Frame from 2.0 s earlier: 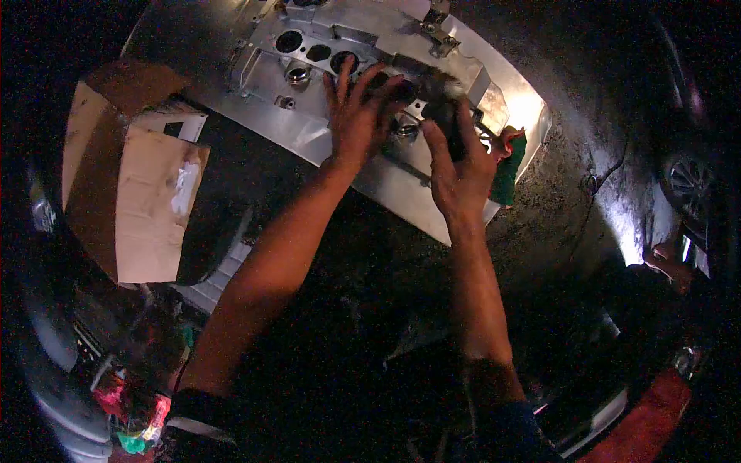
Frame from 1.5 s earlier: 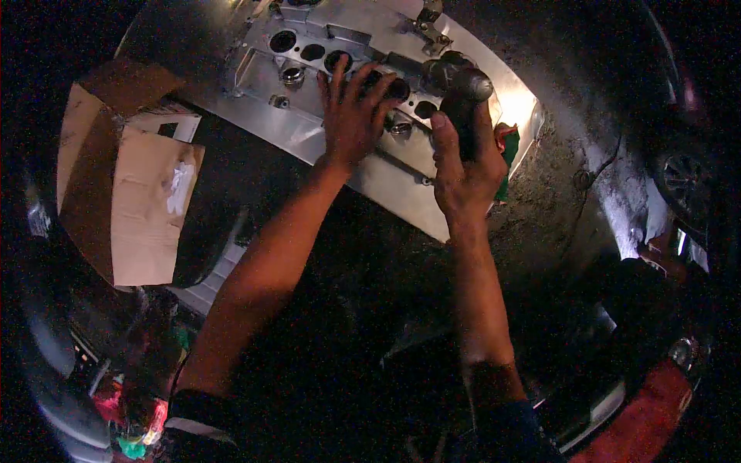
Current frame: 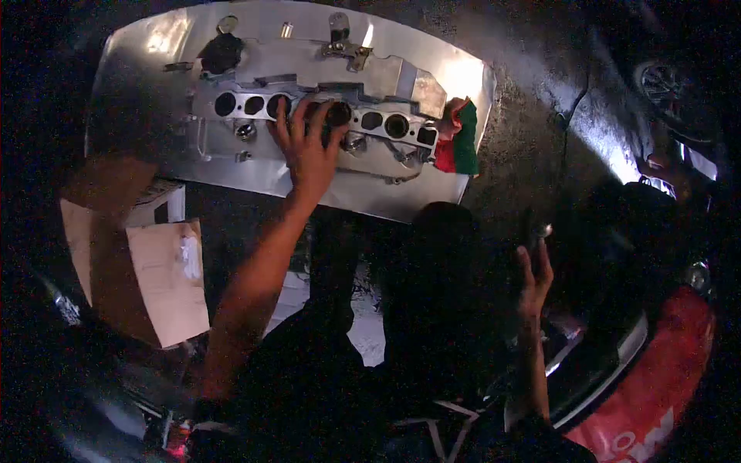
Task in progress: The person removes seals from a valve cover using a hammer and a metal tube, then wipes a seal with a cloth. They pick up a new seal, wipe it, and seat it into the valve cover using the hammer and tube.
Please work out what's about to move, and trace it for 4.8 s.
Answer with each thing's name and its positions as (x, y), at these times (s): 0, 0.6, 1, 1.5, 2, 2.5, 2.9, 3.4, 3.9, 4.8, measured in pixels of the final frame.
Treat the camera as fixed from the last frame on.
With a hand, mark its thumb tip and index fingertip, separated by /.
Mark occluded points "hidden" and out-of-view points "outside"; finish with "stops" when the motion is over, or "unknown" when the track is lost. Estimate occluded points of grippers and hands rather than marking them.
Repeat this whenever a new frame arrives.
ball-peen hammer with dark handle: (537, 241) (502, 195) (520, 210) (453, 234) (412, 217) (390, 151) (363, 112) (367, 124) (359, 107) (383, 123)
short metal tube: (329, 116) (241, 106) (317, 114) (333, 120) (334, 118) (325, 139) (329, 122) stops
left hand: (344, 127)/(329, 104) (256, 121)/(243, 97) (322, 130)/(311, 103) (344, 131)/(331, 107) (344, 129)/(332, 104) (350, 130)/(317, 103) (348, 126)/(318, 106) stops
right hand: (521, 250)/(539, 229) (498, 214)/(508, 191) (510, 228)/(524, 209) (438, 261)/(455, 231) (406, 247)/(419, 206) (379, 182)/(400, 140) (353, 140)/(376, 96) (344, 143)/(365, 95) (351, 133)/(373, 90) (368, 147)/(393, 104)

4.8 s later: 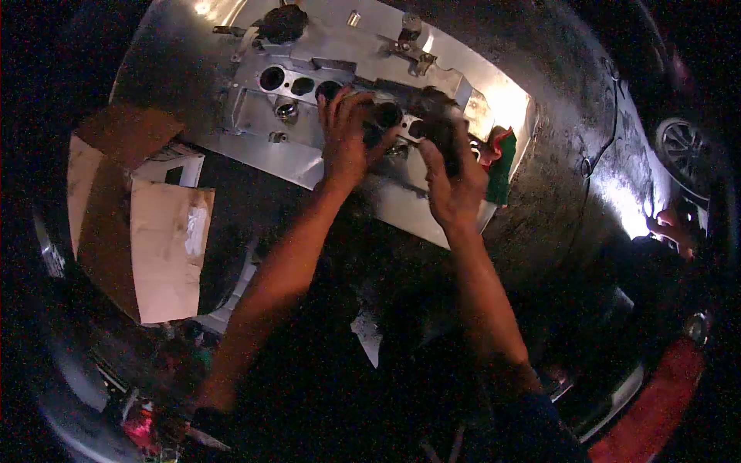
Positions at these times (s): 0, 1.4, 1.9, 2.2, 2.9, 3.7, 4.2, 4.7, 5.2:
ball-peen hammer with dark handle: (441, 127) (431, 225) (432, 224) (429, 224) (446, 173) (407, 111) (420, 126) (416, 125) (413, 131)
left hand: (395, 127)/(375, 103) (386, 126)/(390, 98) (389, 130)/(385, 102) (392, 131)/(387, 102) (392, 130)/(381, 103) (393, 128)/(373, 101) (386, 130)/(376, 102) (378, 120)/(388, 102) (380, 120)/(386, 101)
right hand: (422, 148)/(453, 111) (430, 244)/(441, 208) (430, 243)/(440, 207) (428, 240)/(438, 205) (428, 196)/(457, 151) (396, 136)/(422, 95) (407, 147)/(437, 105) (407, 145)/(435, 104) (402, 156)/(426, 109)

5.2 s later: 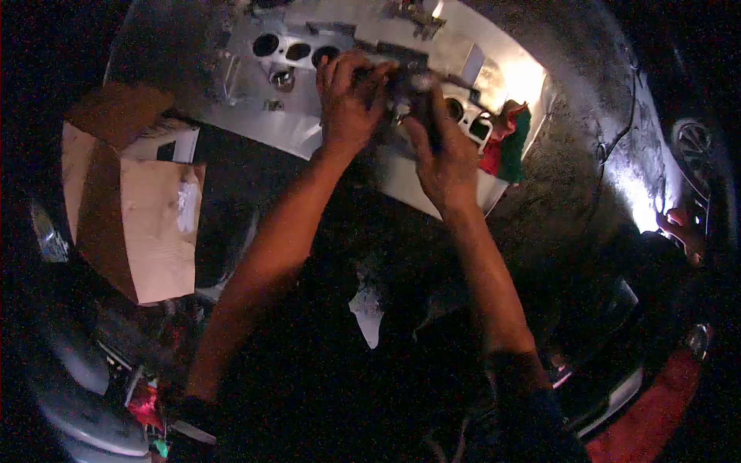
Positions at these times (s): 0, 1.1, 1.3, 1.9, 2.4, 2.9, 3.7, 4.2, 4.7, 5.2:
ball-peen hammer with dark handle: (419, 98) (429, 100) (444, 91) (437, 96) (410, 87) (405, 85) (418, 89) (401, 94) (419, 92) (418, 91)
left hand: (383, 87)/(390, 67) (388, 97)/(391, 68) (389, 94)/(393, 64) (405, 100)/(381, 62) (401, 96)/(377, 66) (398, 97)/(376, 62) (403, 97)/(381, 67) (396, 99)/(377, 66) (400, 98)/(376, 69) (403, 96)/(381, 68)
right hand: (407, 125)/(434, 75) (409, 119)/(444, 71) (424, 114)/(458, 66) (420, 121)/(452, 76) (397, 113)/(428, 73) (396, 112)/(423, 73) (401, 117)/(432, 69) (392, 118)/(419, 73) (395, 118)/(422, 78) (401, 119)/(433, 70)

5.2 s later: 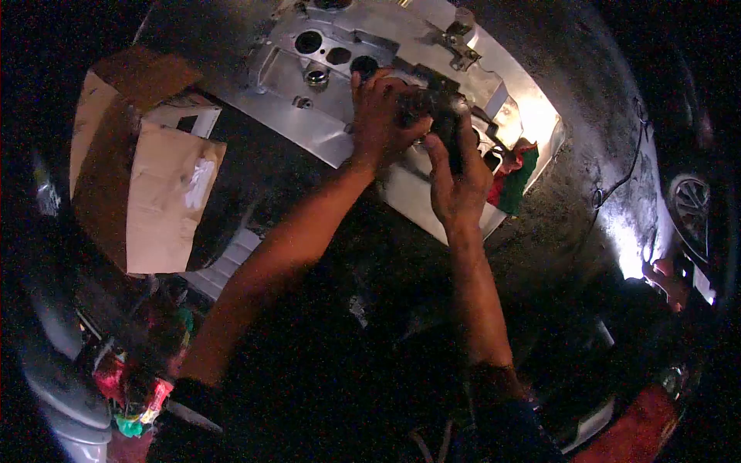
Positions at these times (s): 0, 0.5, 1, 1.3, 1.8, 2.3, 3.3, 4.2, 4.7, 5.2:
ball-peen hammer with dark handle: (448, 117) (431, 118) (434, 112) (435, 111) (442, 117) (435, 117) (450, 115) (443, 116) (452, 114) (499, 199)
short metal tube: (413, 106) (410, 111) (409, 109) (410, 108) (412, 111) (412, 109) (414, 108) (412, 105) (414, 108) (368, 97)
left hand: (429, 118)/(415, 88) (417, 118)/(405, 86) (425, 117)/(409, 85) (426, 116)/(410, 84) (425, 118)/(414, 88) (421, 120)/(413, 87) (428, 127)/(410, 89) (424, 116)/(413, 85) (427, 127)/(407, 89) (395, 106)/(371, 79)
right hand: (428, 139)/(465, 100) (418, 137)/(450, 98) (421, 137)/(454, 96) (422, 136)/(453, 99) (422, 140)/(459, 104) (418, 139)/(452, 100) (429, 136)/(470, 97) (424, 138)/(457, 107) (427, 138)/(468, 98) (479, 218)/(506, 176)

